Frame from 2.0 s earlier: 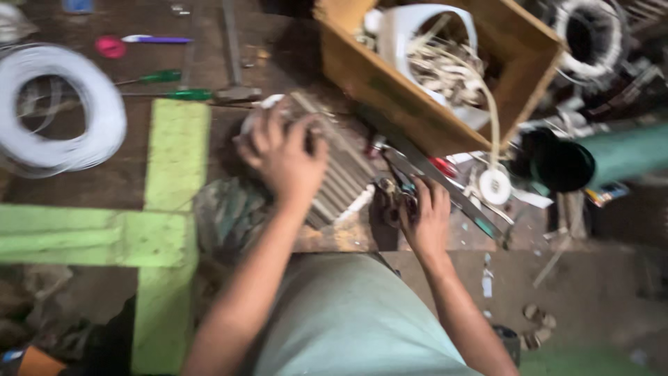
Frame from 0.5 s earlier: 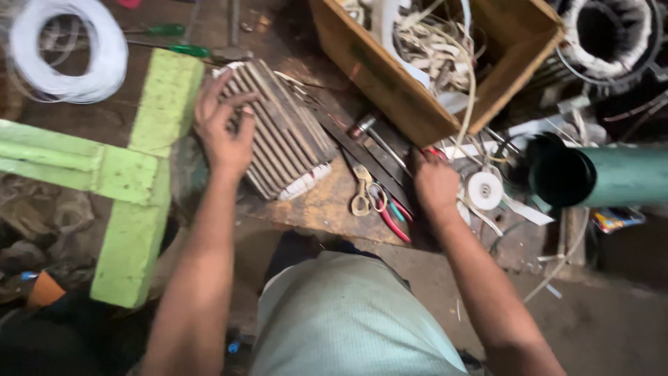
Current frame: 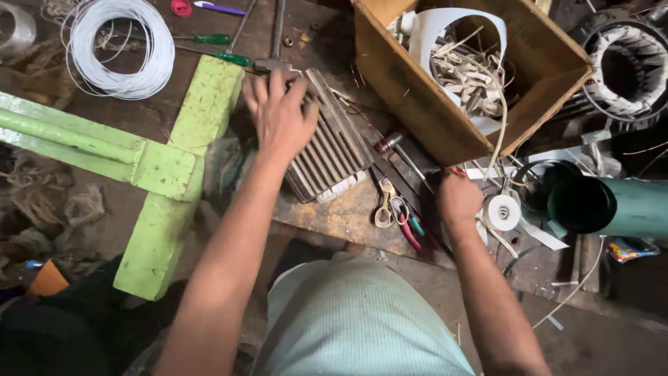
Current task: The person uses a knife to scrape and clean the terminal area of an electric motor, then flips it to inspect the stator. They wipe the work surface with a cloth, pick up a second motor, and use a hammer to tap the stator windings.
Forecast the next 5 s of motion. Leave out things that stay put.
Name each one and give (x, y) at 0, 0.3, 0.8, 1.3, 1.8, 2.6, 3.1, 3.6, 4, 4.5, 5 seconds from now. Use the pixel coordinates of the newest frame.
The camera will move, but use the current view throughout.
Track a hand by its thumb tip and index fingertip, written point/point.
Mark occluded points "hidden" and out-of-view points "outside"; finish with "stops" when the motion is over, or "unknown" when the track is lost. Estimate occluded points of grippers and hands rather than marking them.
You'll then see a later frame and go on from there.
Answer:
grey finned electric motor stator: (318, 139) (320, 145) (327, 148) (316, 155) (287, 180) (304, 147) (289, 143) (285, 139) (295, 128) (303, 109) (289, 105)
dark flat knife blade: hidden hidden (452, 189) (460, 256) (400, 184) (363, 78) (407, 131) (346, 91) (386, 127) (390, 88) (403, 144)
left hand: (313, 104)/(304, 85) (313, 69)/(292, 55) (326, 79)/(306, 71) (304, 87)/(301, 85) (244, 114)/(242, 121) (257, 162)/(241, 156) (254, 124)/(245, 101) (238, 148)/(243, 129) (269, 164)/(270, 131) (308, 148)/(300, 117) (338, 114)/(332, 108)
right hand: (450, 179)/(446, 179) (458, 183)/(458, 178) (455, 188)/(468, 178) (435, 269)/(440, 253) (377, 191)/(367, 190) (358, 77)/(358, 85) (394, 140)/(392, 134) (339, 98)/(334, 84) (359, 138)/(363, 125) (376, 109)/(367, 112) (389, 171)/(388, 156)

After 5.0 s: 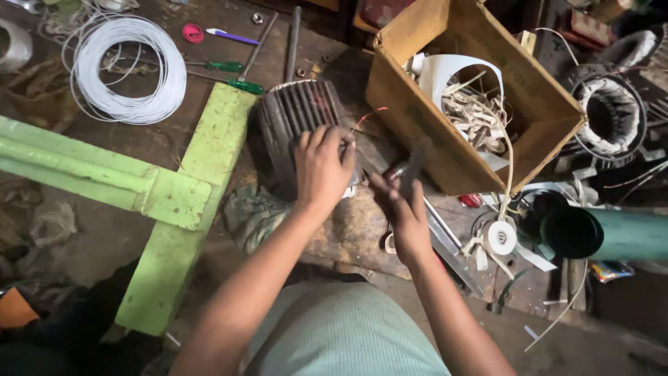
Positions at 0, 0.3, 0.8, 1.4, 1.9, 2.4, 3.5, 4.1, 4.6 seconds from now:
dark flat knife blade: (410, 173) (421, 224) (433, 211) (399, 221) (369, 271) (348, 295) (317, 256) hidden hidden
left hand: (353, 146)/(347, 140) (351, 192)/(353, 183) (326, 206)/(338, 196) (329, 181)/(326, 166) (346, 217)/(353, 213) (296, 185)/(277, 139) (301, 267)/(299, 264) (290, 275)/(296, 271) (291, 267)/(294, 254)
right hand: (397, 198)/(395, 184) (391, 231)/(394, 215) (397, 211)/(395, 200) (364, 218)/(367, 220) (347, 266)/(342, 264) (343, 291)/(329, 283) (334, 254)/(331, 243) (333, 231)/(330, 223) (324, 252)/(328, 238)

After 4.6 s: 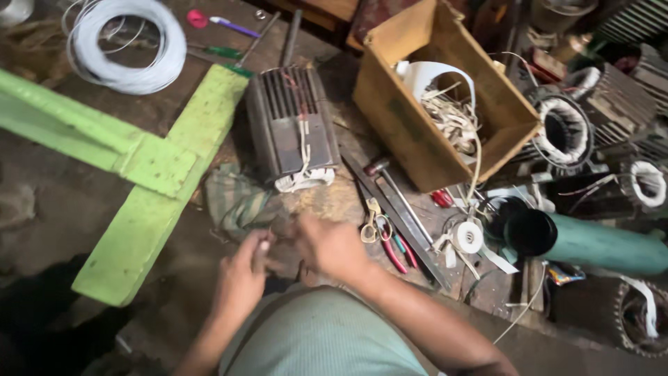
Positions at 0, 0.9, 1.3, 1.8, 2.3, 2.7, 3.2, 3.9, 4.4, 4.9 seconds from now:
dark flat knife blade: hidden (288, 224) (290, 223) (291, 221) (291, 229) (293, 229) (296, 228) (297, 233) (312, 186) (302, 194)
left hand: (266, 250)/(271, 238) (259, 243)/(267, 226) (272, 241)/(273, 235) (263, 236)/(271, 223) (283, 236)/(283, 232) (268, 241)/(279, 227) (277, 234)/(277, 223) (261, 241)/(270, 230) (264, 238)/(271, 227) (265, 244)/(269, 236)
right hand: (301, 235)/(307, 221) (315, 227)/(309, 208) (314, 223)/(309, 213) (312, 221)/(310, 211) (305, 237)/(307, 225) (311, 214)/(314, 204) (301, 228)/(302, 216) (301, 230)/(305, 214) (306, 212)/(312, 204) (298, 223)/(301, 214)

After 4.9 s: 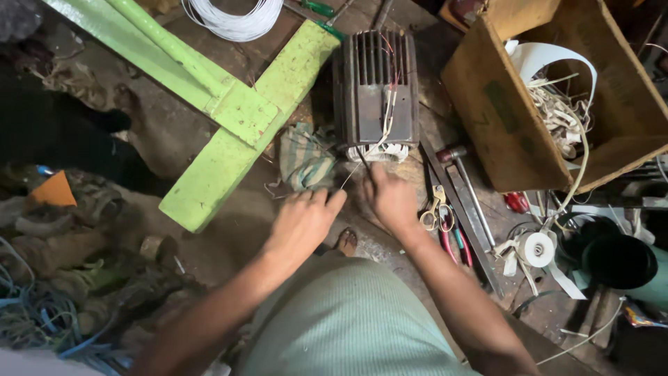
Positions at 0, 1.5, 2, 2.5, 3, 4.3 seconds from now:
dark flat knife blade: (366, 167) (419, 204) (374, 202) (375, 189) (377, 175) hidden
left hand: (323, 208)/(328, 200) (373, 169)/(384, 154) (344, 198)/(336, 196) (335, 199)/(329, 201) (336, 202)/(341, 195) (323, 200)/(329, 187)
right hand: (357, 194)/(361, 186) (411, 218)/(409, 221) (374, 200)/(381, 193) (360, 196)/(365, 188) (372, 194)/(373, 192) (364, 194)/(369, 189)

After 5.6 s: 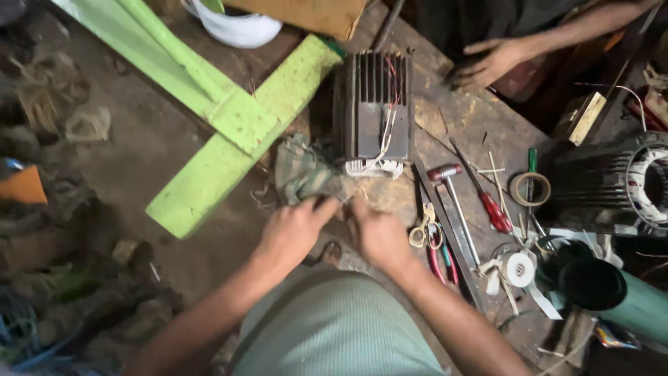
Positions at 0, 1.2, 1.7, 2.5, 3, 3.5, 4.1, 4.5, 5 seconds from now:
dark flat knife blade: (349, 211) (390, 175) (342, 209) (340, 226) (401, 163) (356, 222) (371, 197) (396, 207) (383, 214)
left hand: (318, 217)/(330, 205) (341, 203)/(335, 194) (320, 210)/(328, 199) (319, 227)/(323, 217) (338, 210)/(344, 200) (334, 220)/(338, 212) (321, 221)/(324, 214) (310, 201)/(319, 215) (322, 111)/(342, 102)
right hand: (363, 206)/(368, 200) (381, 194)/(378, 195) (358, 206)/(367, 198) (349, 222)/(353, 210) (397, 182)/(402, 188) (357, 217)/(362, 201) (350, 214)/(356, 201) (388, 221)/(388, 222) (377, 225)/(359, 219)

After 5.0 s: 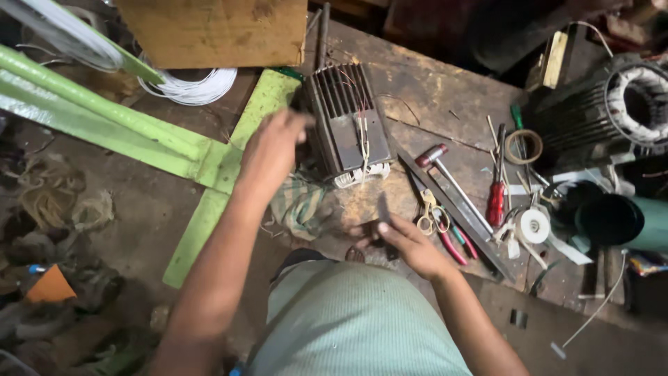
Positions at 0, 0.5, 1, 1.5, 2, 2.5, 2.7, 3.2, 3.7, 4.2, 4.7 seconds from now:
dark flat knife blade: (384, 214) (453, 163) (360, 207) (341, 250) (349, 222) (350, 218) (358, 215) (353, 217) (347, 220) (354, 239) (351, 220)
left hand: (296, 136)/(312, 122) (317, 160)/(319, 153) (333, 219)/(333, 213) (354, 176)/(350, 185) (314, 230)/(319, 227) (325, 239)/(318, 241) (330, 233)/(330, 227) (326, 249)/(325, 237) (322, 235)/(327, 221) (334, 256)/(328, 237) (304, 241)/(313, 222)
right hand: (382, 227)/(363, 226) (447, 169)/(436, 151) (345, 213)/(345, 215) (341, 256)/(342, 246) (348, 225)/(353, 216) (348, 226)/(348, 216) (353, 215)/(355, 209) (361, 213)/(359, 205) (361, 214)/(360, 204) (361, 228)/(359, 217) (353, 226)/(354, 216)

